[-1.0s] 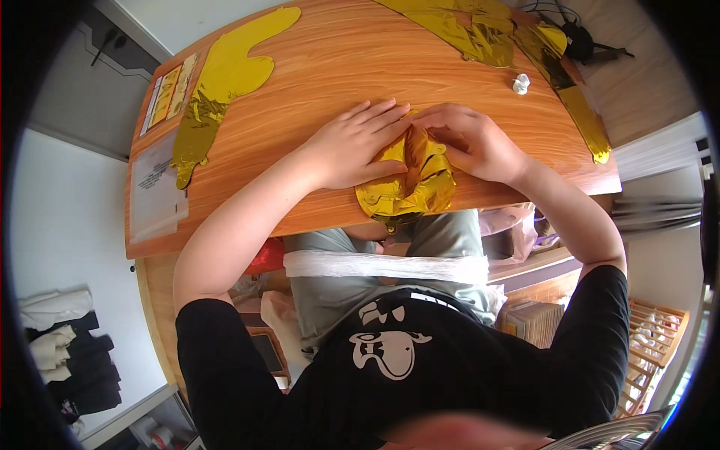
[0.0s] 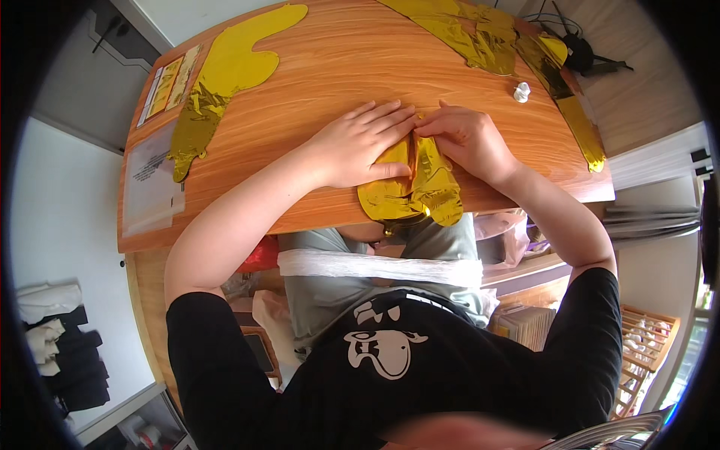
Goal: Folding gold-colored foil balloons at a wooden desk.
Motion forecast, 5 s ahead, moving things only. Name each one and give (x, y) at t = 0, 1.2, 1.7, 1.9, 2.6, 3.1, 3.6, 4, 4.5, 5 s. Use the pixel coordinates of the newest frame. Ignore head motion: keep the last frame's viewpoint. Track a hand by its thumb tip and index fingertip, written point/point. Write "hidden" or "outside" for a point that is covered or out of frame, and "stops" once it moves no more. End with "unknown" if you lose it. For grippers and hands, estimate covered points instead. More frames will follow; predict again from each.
gold foil balloon: (409, 178) (407, 180) (402, 173) (399, 171) (398, 174) (400, 173) (400, 182) (402, 184) (399, 185) (392, 171)
left hand: (406, 175)/(410, 116) (402, 169)/(409, 119) (389, 152)/(412, 109) (401, 141)/(416, 104) (399, 140)/(417, 111) (407, 145)/(422, 106) (413, 165)/(432, 115) (405, 185)/(434, 115) (402, 192)/(437, 115) (396, 87)/(424, 85)
right hand: (439, 137)/(426, 130) (440, 153)/(426, 140) (440, 155)/(423, 144) (438, 157)/(422, 146) (442, 160)/(424, 147) (449, 162)/(430, 152) (448, 170)/(436, 156) (449, 178)/(438, 165) (444, 177)/(432, 165) (419, 154)/(415, 146)

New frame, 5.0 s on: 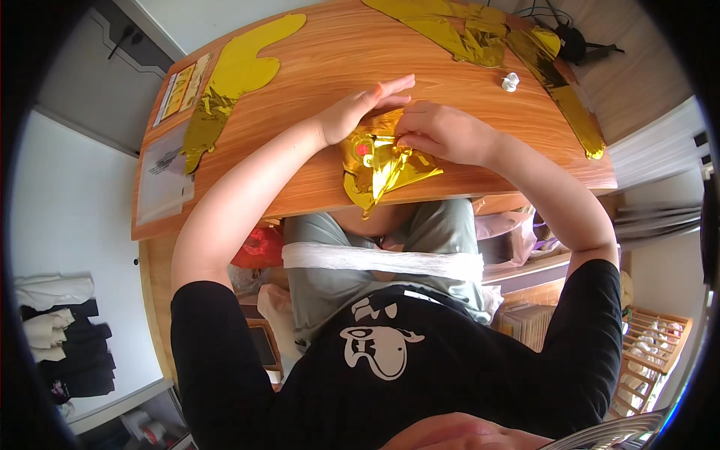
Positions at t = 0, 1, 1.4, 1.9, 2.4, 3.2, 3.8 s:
gold foil balloon: (382, 160) (387, 170) (397, 161) (402, 169) (402, 169) (399, 165) (387, 157)
left hand: (377, 80)/(411, 80) (380, 176)/(385, 130) (391, 163)/(372, 127) (394, 164)/(411, 115) (392, 164)/(413, 124) (384, 155)/(415, 122) (363, 157)/(386, 105)
right hand: (408, 144)/(404, 137) (411, 175)/(407, 142) (415, 162)/(402, 131) (425, 170)/(405, 132) (436, 211)/(415, 141) (418, 143)/(420, 141) (408, 133)/(410, 127)

